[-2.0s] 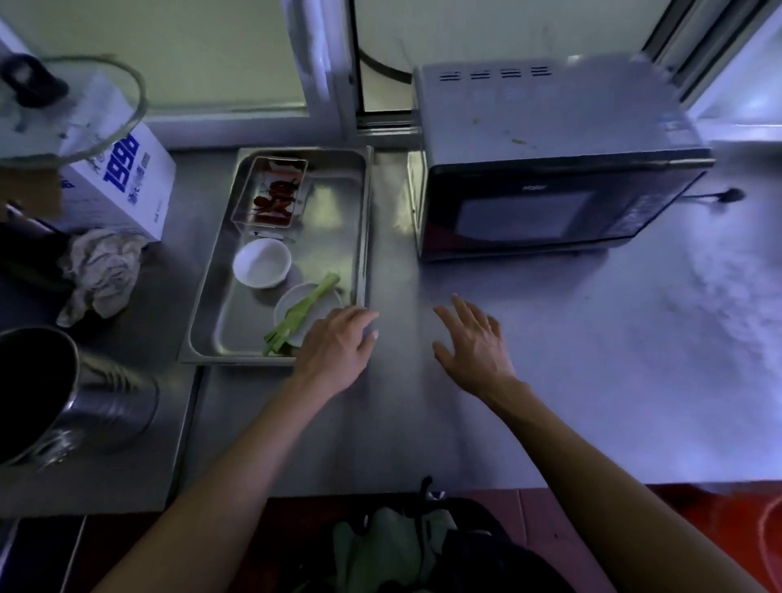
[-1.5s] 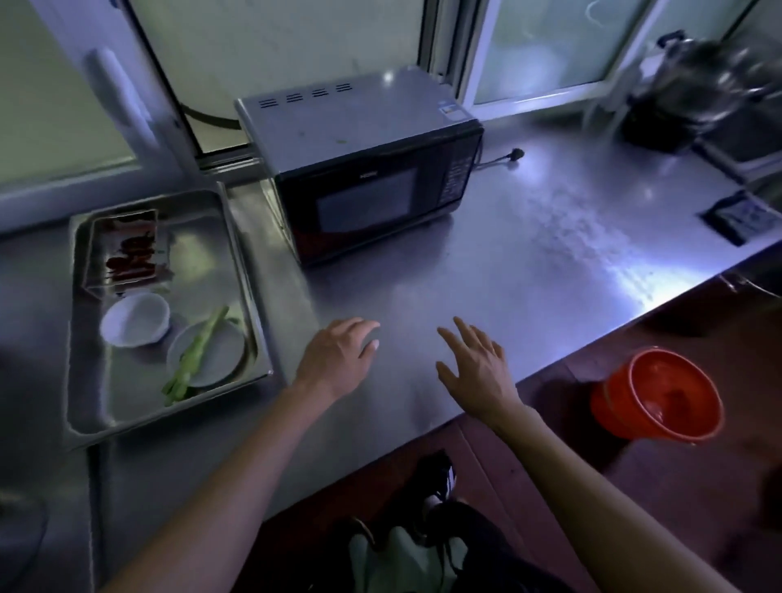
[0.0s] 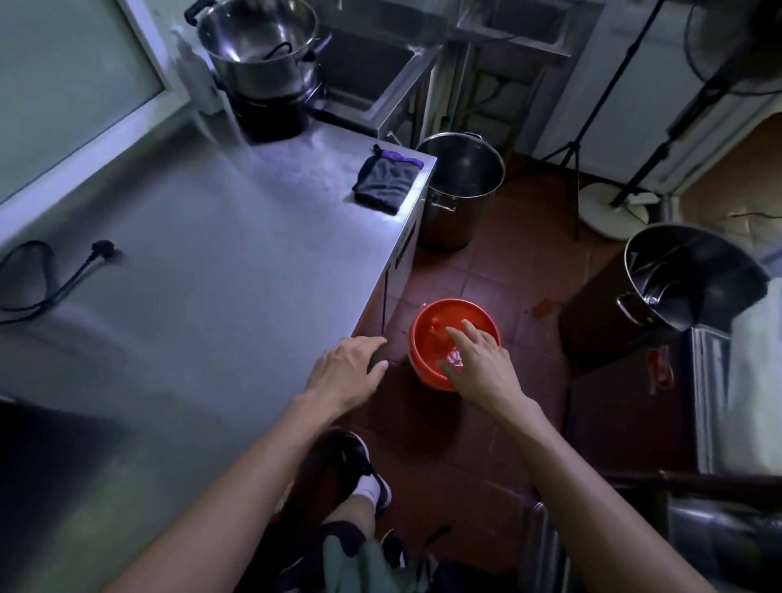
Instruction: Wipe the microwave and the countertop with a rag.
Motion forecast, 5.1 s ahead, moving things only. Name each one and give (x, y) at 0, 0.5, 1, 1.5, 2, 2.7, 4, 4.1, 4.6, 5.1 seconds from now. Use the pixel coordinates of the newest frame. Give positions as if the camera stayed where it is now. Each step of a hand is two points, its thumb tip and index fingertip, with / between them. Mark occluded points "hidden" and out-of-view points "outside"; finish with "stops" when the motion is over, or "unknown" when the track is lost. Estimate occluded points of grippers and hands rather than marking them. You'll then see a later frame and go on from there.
dark gray and purple rag: (387, 180) (387, 180) (387, 180) (385, 176) (377, 184) (354, 232) (143, 490) (112, 489) outside outside
left hand: (385, 359)/(383, 335) (336, 268)/(338, 256) (335, 226)/(334, 219) (402, 197)/(387, 183) (378, 210)/(374, 201) (345, 251)/(346, 239) (90, 572)/(81, 538) (48, 573)/(38, 537) outside outside
right hand: (440, 358)/(448, 324) (388, 266)/(387, 239) (381, 217)/(379, 198) (409, 180)/(402, 162) (401, 196)/(388, 176) (384, 236)/(368, 231) (160, 446)/(128, 464) (127, 444)/(94, 465) outside outside

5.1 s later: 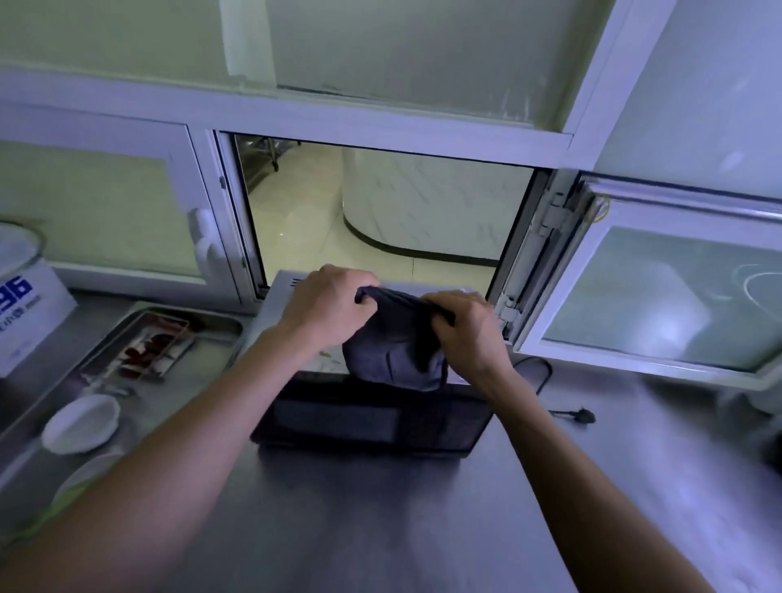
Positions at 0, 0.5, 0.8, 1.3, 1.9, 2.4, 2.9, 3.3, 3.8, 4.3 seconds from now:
dark gray and purple rag: (396, 340) (399, 335) (397, 343) (433, 346) (418, 346) (343, 342) (292, 330) (389, 342) (443, 339) (432, 306)
left hand: (364, 296)/(382, 287) (368, 314)/(384, 302) (374, 349)/(380, 344) (424, 359)/(426, 329) (397, 356)/(401, 332) (261, 356)/(263, 341) (229, 357)/(239, 345) (320, 364)/(326, 348) (378, 343)/(377, 328) (362, 308)/(361, 312)
right hand: (443, 320)/(423, 305) (437, 338)/(420, 321) (404, 354)/(417, 348) (441, 366)/(449, 334) (405, 361)/(418, 333) (305, 349)/(342, 321) (259, 342)/(291, 310) (359, 350)/(384, 321) (414, 345)/(441, 318) (402, 310)/(429, 288)

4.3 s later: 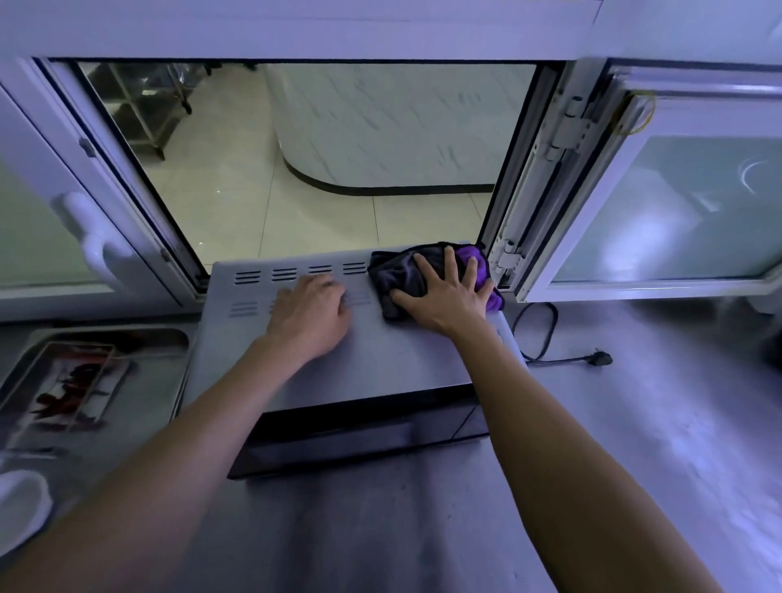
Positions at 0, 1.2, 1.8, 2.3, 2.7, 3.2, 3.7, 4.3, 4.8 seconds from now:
dark gray and purple rag: (429, 279) (235, 295) (268, 375) (434, 364) (444, 341) (405, 282) (387, 289) (379, 402) (397, 416)
left hand: (339, 301)/(339, 302) (147, 371)/(166, 371) (158, 411)/(182, 411) (348, 407)/(345, 389) (354, 367)/(357, 345) (319, 323)/(334, 322) (297, 348)/(314, 323) (263, 405)/(290, 375) (292, 419)/(318, 387)
right hand: (392, 292)/(420, 253) (185, 320)/(218, 272) (226, 404)/(249, 344) (409, 381)/(422, 333) (414, 358)/(434, 312) (376, 290)/(393, 255) (363, 306)/(372, 268) (356, 438)/(374, 377) (362, 438)/(420, 408)

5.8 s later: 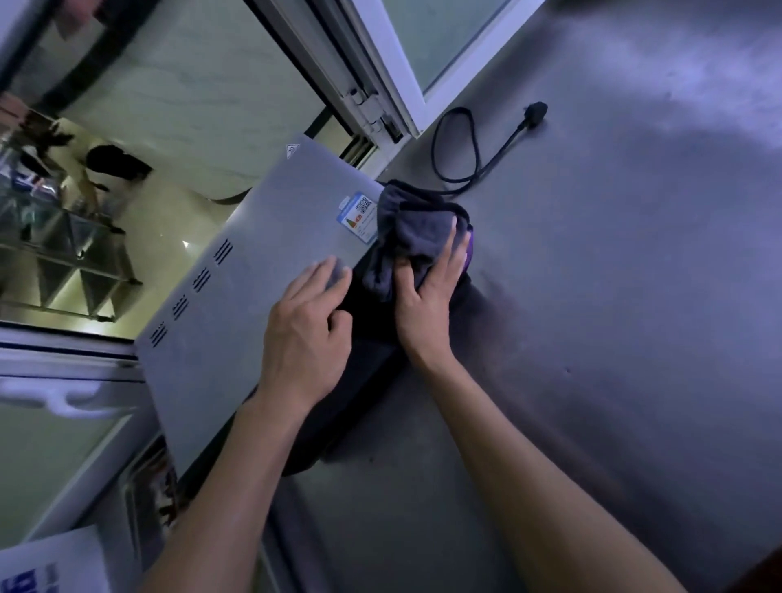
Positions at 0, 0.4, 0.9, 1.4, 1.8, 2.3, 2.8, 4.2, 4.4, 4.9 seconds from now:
dark gray and purple rag: (418, 237) (372, 301) (257, 448) (287, 427) (382, 315) (441, 257) (357, 367) (330, 484) (366, 489) (392, 496)
left hand: (330, 311)/(342, 269) (252, 394)/(275, 347) (175, 489)/(198, 445) (211, 467)/(235, 418) (309, 367)/(321, 322) (355, 320)/(364, 272) (288, 418)/(300, 369) (312, 515)/(312, 491) (353, 525)/(345, 518) (376, 543)/(367, 511)
right hand: (401, 260)/(451, 222) (342, 323)/(401, 283) (217, 474)/(289, 423) (250, 434)/(314, 403) (351, 319)/(406, 296) (419, 263)/(467, 251) (331, 376)/(383, 358) (329, 496)/(341, 449) (363, 507)/(372, 455) (414, 512)/(407, 468)

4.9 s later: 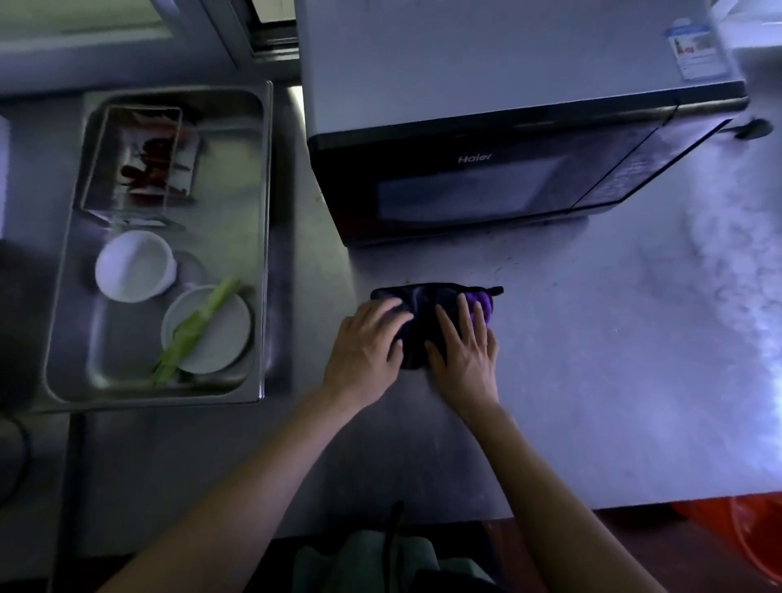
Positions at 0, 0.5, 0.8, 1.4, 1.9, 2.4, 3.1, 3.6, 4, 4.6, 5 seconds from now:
dark gray and purple rag: (428, 318) (416, 305) (397, 266) (393, 263) (440, 261) (538, 247) (597, 253) (518, 295) (387, 298) (347, 292) (345, 290)
left hand: (398, 340)/(406, 312) (408, 348)/(405, 309) (386, 303)/(382, 264) (382, 307)/(385, 264) (426, 303)/(431, 258) (521, 287)/(530, 245) (575, 299)/(588, 258) (496, 343)/(506, 302) (367, 347)/(375, 309) (332, 311)/(333, 280) (353, 335)/(341, 304)
right hand: (432, 341)/(442, 308) (431, 345)/(429, 301) (410, 301)/(407, 258) (409, 299)/(403, 254) (456, 289)/(450, 246) (554, 276)/(547, 232) (613, 291)/(603, 249) (530, 335)/(523, 289) (405, 334)/(394, 290) (379, 341)/(362, 314) (402, 344)/(381, 317)

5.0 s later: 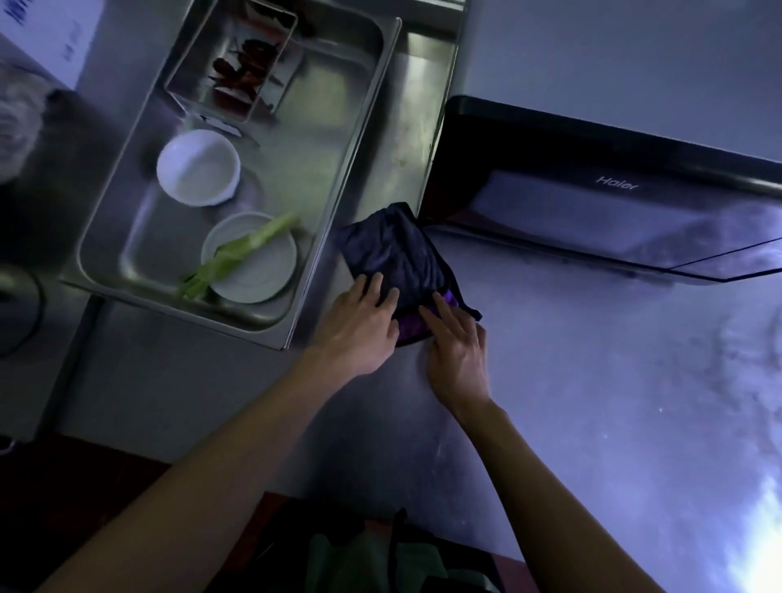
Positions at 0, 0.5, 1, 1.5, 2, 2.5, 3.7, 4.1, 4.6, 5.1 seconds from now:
dark gray and purple rag: (401, 269) (394, 244) (391, 224) (394, 214) (394, 196) (400, 163) (395, 179) (386, 266) (381, 333) (404, 349)
left hand: (395, 317)/(392, 281) (380, 281)/(380, 242) (400, 254)/(396, 214) (395, 250)/(395, 202) (403, 228)/(398, 187) (407, 209)/(408, 151) (388, 221)/(392, 176) (382, 318)/(383, 265) (369, 347)/(368, 308) (387, 409)/(390, 374)
right hand: (438, 344)/(426, 309) (417, 311)/(415, 272) (420, 298)/(422, 262) (460, 319)/(463, 284) (440, 299)/(448, 265) (438, 294)/(448, 258) (466, 315)/(473, 284) (457, 351)/(461, 314) (400, 358)/(407, 316) (454, 376)/(437, 342)

